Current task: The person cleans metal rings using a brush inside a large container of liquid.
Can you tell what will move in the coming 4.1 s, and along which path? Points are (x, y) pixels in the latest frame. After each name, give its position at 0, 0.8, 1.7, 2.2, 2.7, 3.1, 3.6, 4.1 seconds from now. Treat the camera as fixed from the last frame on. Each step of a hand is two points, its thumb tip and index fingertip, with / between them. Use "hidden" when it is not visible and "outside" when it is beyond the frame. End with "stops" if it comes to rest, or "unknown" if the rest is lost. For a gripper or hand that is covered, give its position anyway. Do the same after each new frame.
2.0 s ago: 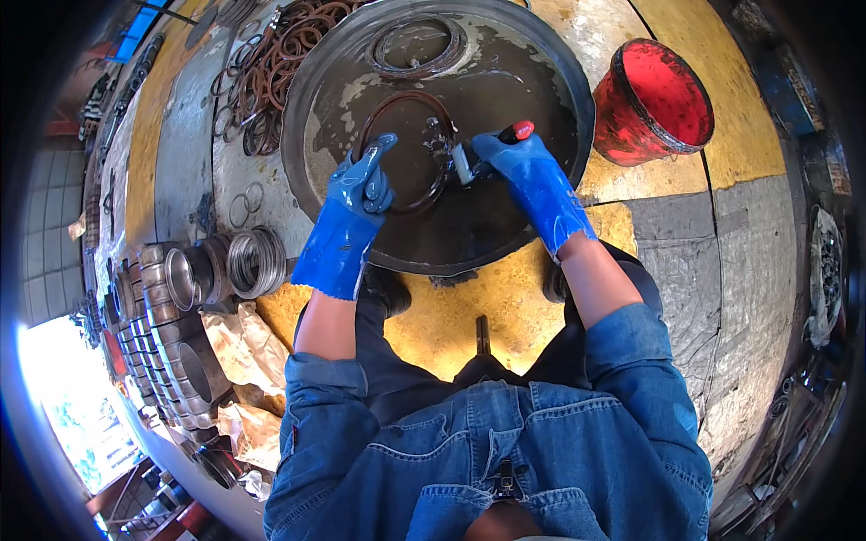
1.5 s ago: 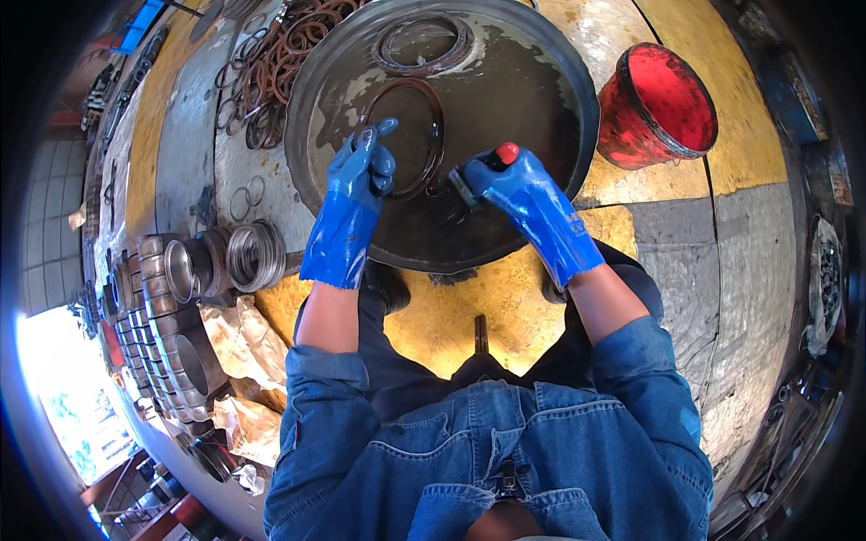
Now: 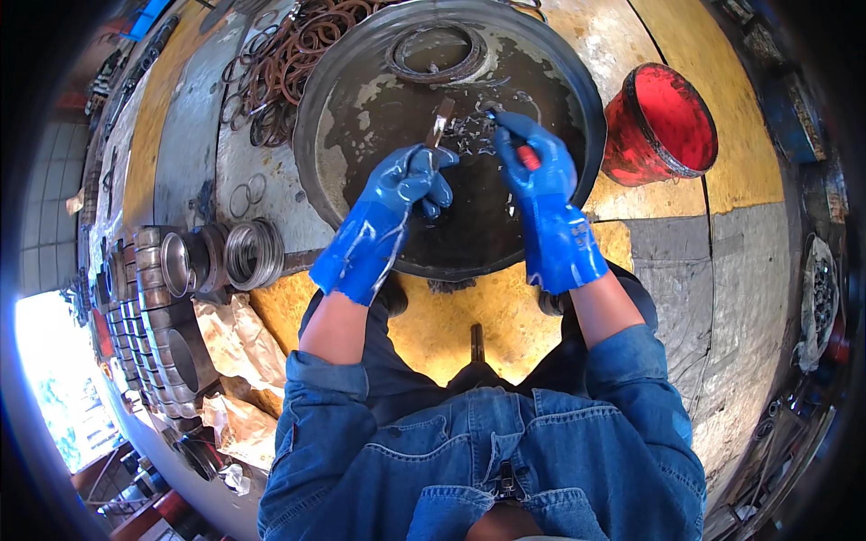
paintbrush with red-tipped handle: (511, 141) (545, 127) (564, 115) (544, 120) (534, 127) (522, 152) (501, 176) (462, 160)
rusty metal ring: (436, 142) (428, 137) (429, 88) (433, 52) stops
rusty metal ring: hidden hidden hidden hidden hidden hidden (406, 168) (411, 187)
left hand: (431, 160)/(447, 161) (458, 192)/(451, 186) (410, 151)/(410, 152) (376, 139)/(359, 121) (371, 121)/(365, 122) (373, 145)/(368, 137) (396, 162)/(393, 162) (407, 184)/(410, 173)
right hand: (501, 136)/(502, 119) (537, 119)/(534, 113) (582, 108)/(569, 100) (555, 112)/(542, 105) (545, 119)/(534, 116) (513, 140)/(507, 143) (489, 173)/(495, 180) (438, 157)/(433, 153)

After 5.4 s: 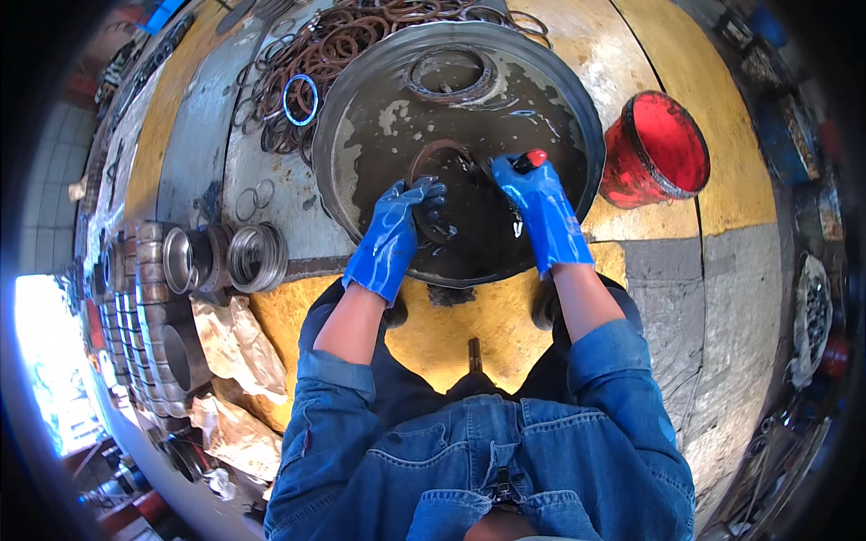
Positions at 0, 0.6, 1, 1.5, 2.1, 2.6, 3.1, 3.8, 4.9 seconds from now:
paintbrush with red-tipped handle: (514, 165) (454, 225) (474, 256) (511, 148) (505, 192) (474, 205) (466, 201) (474, 214) (484, 189)
rusty metal ring: (444, 187) (433, 193) (431, 201) (433, 182) (419, 162) (409, 171) (439, 188) (444, 182) (452, 180)
left hand: (420, 184)/(430, 178) (427, 182)/(443, 170) (414, 182)/(427, 176) (424, 176)/(427, 170) (363, 149)/(382, 147) (357, 153)/(375, 150) (428, 166)/(438, 165) (431, 171)/(439, 167) (446, 172)/(454, 170)
right hand: (494, 164)/(498, 164) (453, 234)/(434, 223) (466, 252)/(452, 248) (518, 154)/(509, 146) (499, 186)/(493, 188) (458, 198)/(450, 198) (470, 188)/(452, 174) (460, 210)/(458, 208) (479, 184)/(478, 172)

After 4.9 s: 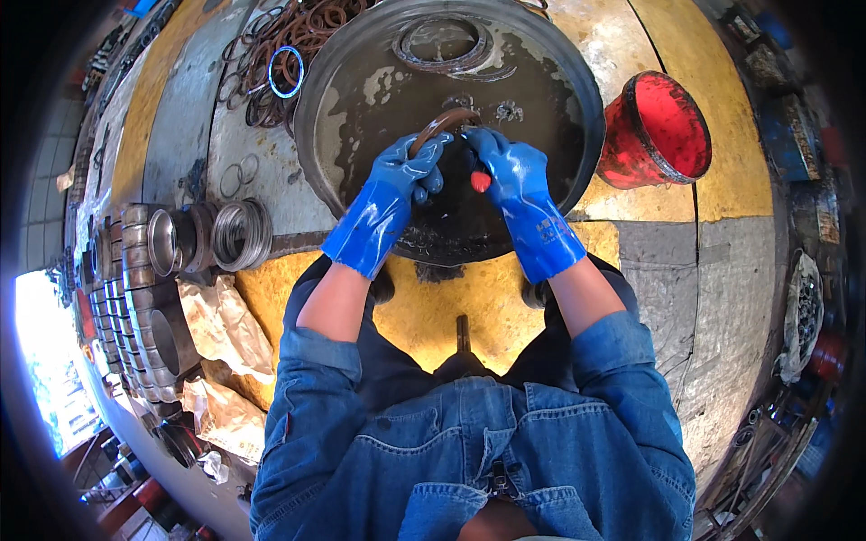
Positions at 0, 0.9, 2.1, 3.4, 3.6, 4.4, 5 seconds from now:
paintbrush with red-tipped handle: (478, 162) (490, 170) (498, 142) (472, 173) (466, 183) (475, 164) (478, 163)
rusty metal ring: (444, 151) (421, 119) (431, 158) (439, 145) (443, 148) (431, 146) (441, 141)
left hand: (438, 143)/(447, 140) (348, 118)/(377, 104) (420, 174)/(421, 154) (426, 139)/(434, 134) (428, 144)/(436, 138) (427, 141)/(432, 134) (436, 143)/(442, 138)
right hand: (473, 157)/(472, 144) (475, 152)/(474, 160) (484, 131)/(478, 130) (456, 172)/(452, 173) (447, 169)/(439, 165) (458, 164)/(460, 163) (479, 153)/(472, 136)

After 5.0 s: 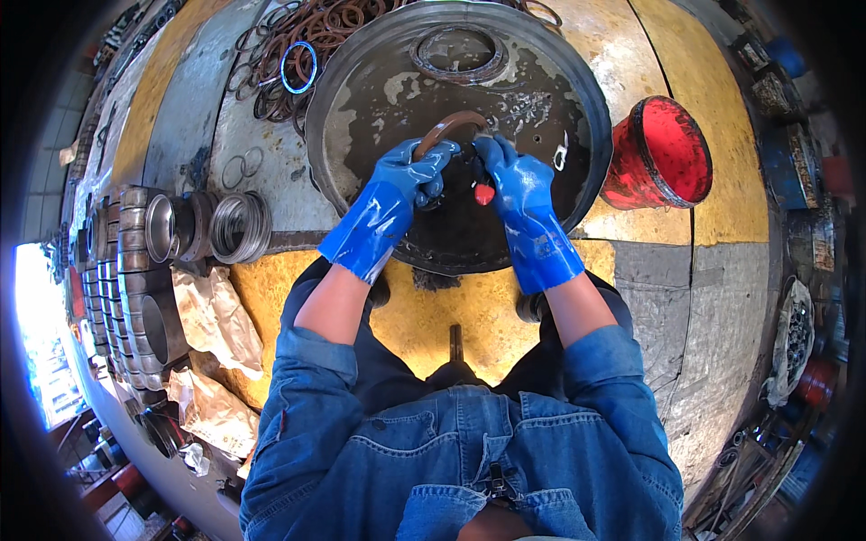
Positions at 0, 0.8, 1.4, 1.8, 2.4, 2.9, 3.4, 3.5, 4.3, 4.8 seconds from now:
paintbrush with red-tipped handle: (483, 176) (486, 171) (499, 182) (516, 165) (506, 168) (472, 167) (460, 193) (461, 190) (478, 179) (515, 151)
rusty metal ring: (449, 151) (451, 152) (425, 134) (442, 128) (421, 167) (432, 158) (442, 151) (442, 149) (438, 156) (440, 161)
left hand: (445, 153)/(450, 148) (448, 155)/(453, 149) (405, 132)/(415, 123) (405, 138)/(384, 113) (415, 137)/(416, 143) (424, 142)/(430, 143) (425, 141)/(432, 139) (425, 142)/(431, 139) (424, 148)/(431, 147) (433, 180)/(433, 168)
right hand: (485, 166)/(478, 149) (482, 167)/(480, 149) (480, 169)/(478, 177) (482, 172)/(492, 174) (494, 171)/(504, 169) (470, 173)/(469, 158) (451, 184)/(443, 185) (448, 189)/(447, 185) (458, 180)/(457, 182) (497, 145)/(492, 147)

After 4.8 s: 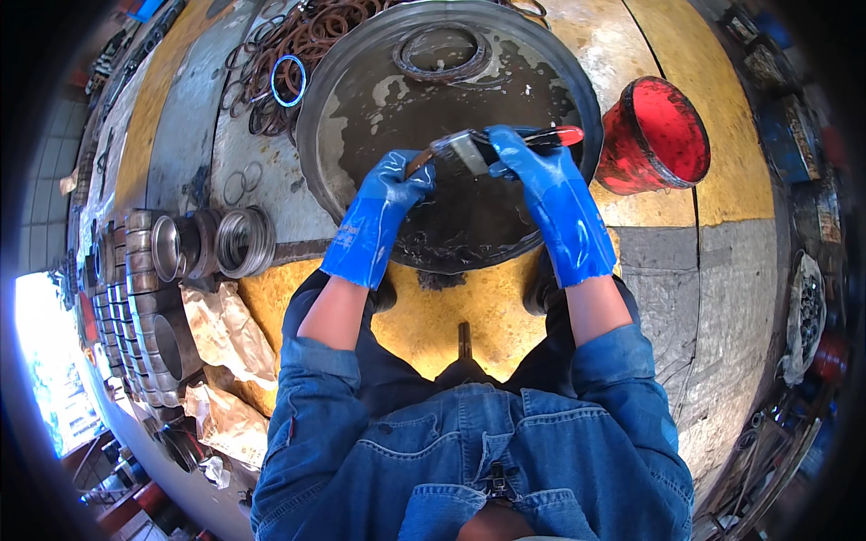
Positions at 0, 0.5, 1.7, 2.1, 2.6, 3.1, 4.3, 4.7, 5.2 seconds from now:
paintbrush with red-tipped handle: (507, 143) (533, 146) (466, 187) (500, 157) (487, 172) (465, 176) (482, 140) (454, 193) (478, 160)
rusty metal ring: (436, 160) (430, 149) (439, 144) (443, 164) (431, 169) (416, 182) (409, 159) (405, 151) (437, 153)
left hand: (430, 178)/(429, 166) (390, 156)/(398, 139) (418, 148)/(425, 139) (440, 161)/(442, 160) (417, 161)/(412, 133) (418, 171)/(417, 170) (385, 144)/(394, 132) (393, 144)/(398, 128) (427, 151)/(430, 139)
right hand: (488, 138)/(484, 142) (528, 130)/(526, 132) (457, 175)/(445, 178) (493, 160)/(499, 157) (466, 179)/(467, 185) (453, 179)/(457, 178) (463, 141)/(463, 130) (446, 191)/(445, 196) (461, 165)/(464, 153)

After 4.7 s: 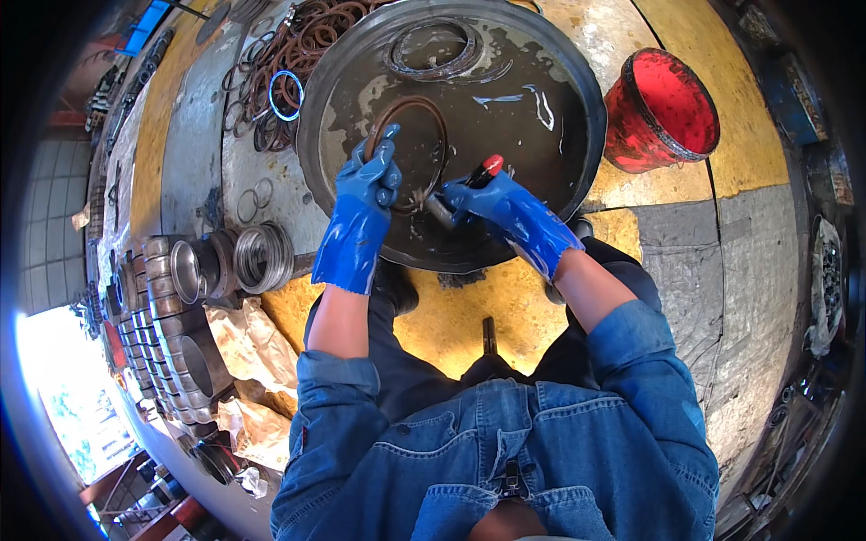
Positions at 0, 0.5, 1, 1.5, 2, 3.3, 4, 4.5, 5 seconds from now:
paintbrush with red-tipped handle: (461, 191) (482, 154) (493, 156) (498, 157) (508, 142) (485, 154) (478, 166) (497, 127) (478, 178)
rusty metal ring: (406, 154) (438, 153) (405, 137) (429, 149) (422, 178) (420, 156) (437, 154) (421, 153) (417, 145)
left hand: (392, 149)/(397, 132) (427, 152)/(429, 139) (372, 139)/(380, 124) (400, 156)/(377, 123) (408, 156)/(408, 148) (407, 150)/(410, 135) (426, 151)/(426, 138) (396, 148)/(402, 134) (386, 146)/(394, 129)
right hand: (452, 190)/(453, 194) (465, 162)/(468, 149) (468, 159)/(475, 170) (481, 158)/(485, 154) (489, 141)/(493, 135) (471, 156)/(469, 154) (461, 172)/(465, 170) (478, 129)/(477, 115) (466, 176)/(465, 183)

